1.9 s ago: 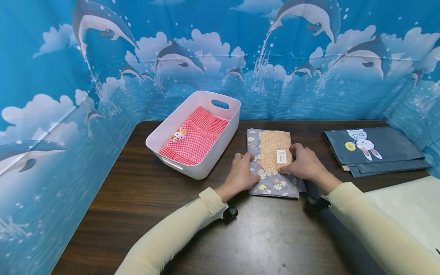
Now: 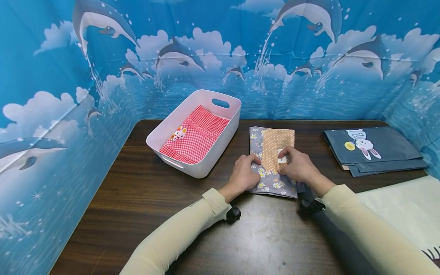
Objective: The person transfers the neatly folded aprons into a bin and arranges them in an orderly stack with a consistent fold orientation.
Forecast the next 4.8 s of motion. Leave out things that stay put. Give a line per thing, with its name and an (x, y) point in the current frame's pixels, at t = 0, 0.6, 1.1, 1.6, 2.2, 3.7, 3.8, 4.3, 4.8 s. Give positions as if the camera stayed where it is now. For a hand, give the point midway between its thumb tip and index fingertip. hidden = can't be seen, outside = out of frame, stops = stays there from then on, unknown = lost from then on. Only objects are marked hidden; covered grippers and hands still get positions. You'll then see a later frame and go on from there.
folded gray floral apron with tan dotted pocket: (272, 160) (272, 161) (273, 161) (273, 160) (272, 161) (274, 121) (274, 116) (275, 108) (268, 110)
left hand: (252, 170) (253, 170) (252, 170) (253, 170) (253, 170) (251, 126) (252, 121) (253, 113) (244, 115)
right hand: (274, 165) (274, 164) (274, 165) (274, 164) (274, 164) (282, 120) (282, 115) (283, 108) (275, 109)

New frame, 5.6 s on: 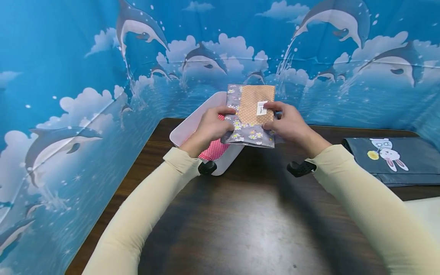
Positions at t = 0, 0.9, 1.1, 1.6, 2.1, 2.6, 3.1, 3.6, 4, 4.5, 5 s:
folded gray floral apron with tan dotted pocket: (250, 115) (237, 127) (238, 128) (238, 130) (236, 133) (232, 137) (229, 139) stops
left hand: (228, 120) (215, 130) (214, 130) (211, 129) (210, 128) (205, 130) (203, 132) (196, 133) (194, 131) (193, 129) (195, 134)
right hand: (258, 115) (244, 127) (244, 132) (243, 136) (247, 128) (246, 128) (251, 125) (250, 126) (250, 127) stops

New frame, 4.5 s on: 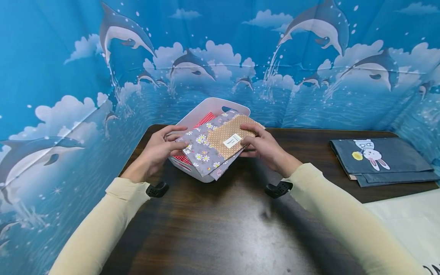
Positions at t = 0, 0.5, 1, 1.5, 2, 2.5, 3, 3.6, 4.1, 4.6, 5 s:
folded gray floral apron with tan dotted pocket: (218, 143) (218, 143) (218, 142) (212, 131) (203, 115) (201, 114) (201, 114) (208, 144) stops
left hand: (182, 135) (184, 140) (183, 139) (178, 131) (165, 119) (164, 115) (164, 115) (159, 117) (170, 122) (197, 129) (231, 132)
right hand: (236, 133) (238, 134) (237, 135) (232, 124) (217, 107) (216, 108) (217, 108) (231, 110) (252, 114) (296, 120) (332, 127)

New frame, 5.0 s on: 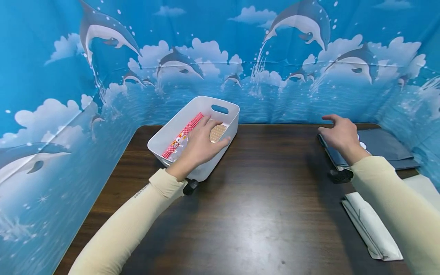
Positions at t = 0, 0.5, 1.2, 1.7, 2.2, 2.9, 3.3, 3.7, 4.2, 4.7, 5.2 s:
folded dark blue apron with rabbit print: (373, 148) (373, 148) (369, 147) (368, 146) (357, 146) (299, 151) (293, 153) (293, 153) (284, 163) (278, 170) (276, 174)
left hand: (221, 130) (259, 136) (259, 141) (256, 143) (254, 145) (254, 150) (253, 156) (252, 157) (252, 158) (255, 169) (252, 182)
right hand: (318, 121) (346, 130) (343, 142) (339, 153) (331, 155) (281, 169) (275, 173) (275, 173) (271, 185) (279, 172) (277, 172)

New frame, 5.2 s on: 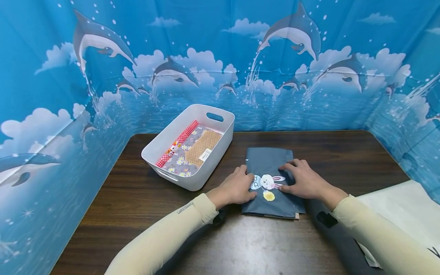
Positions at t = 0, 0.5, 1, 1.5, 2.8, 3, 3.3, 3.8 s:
left hand: (248, 189) (248, 192) (246, 180) (244, 175) (246, 174) (247, 173) (249, 176) (249, 180)
right hand: (272, 179) (271, 180) (271, 178) (279, 173) (281, 173) (282, 168) (277, 175) (278, 177)

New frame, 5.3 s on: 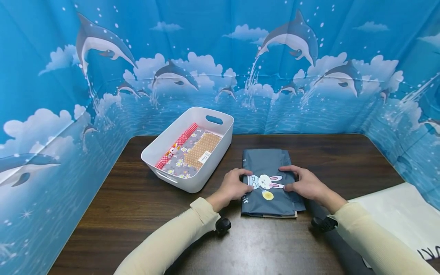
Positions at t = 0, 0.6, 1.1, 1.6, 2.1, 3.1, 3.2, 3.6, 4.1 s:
folded dark blue apron with rabbit print: (269, 182) (270, 182) (268, 172) (266, 148) (252, 141) (227, 142) (224, 142) (206, 143) (196, 144)
left hand: (247, 181) (247, 181) (245, 170) (242, 144) (229, 137) (202, 140) (199, 140) (181, 140) (170, 141)
right hand: (276, 179) (276, 179) (275, 169) (275, 144) (262, 136) (237, 137) (234, 136) (218, 137) (208, 138)

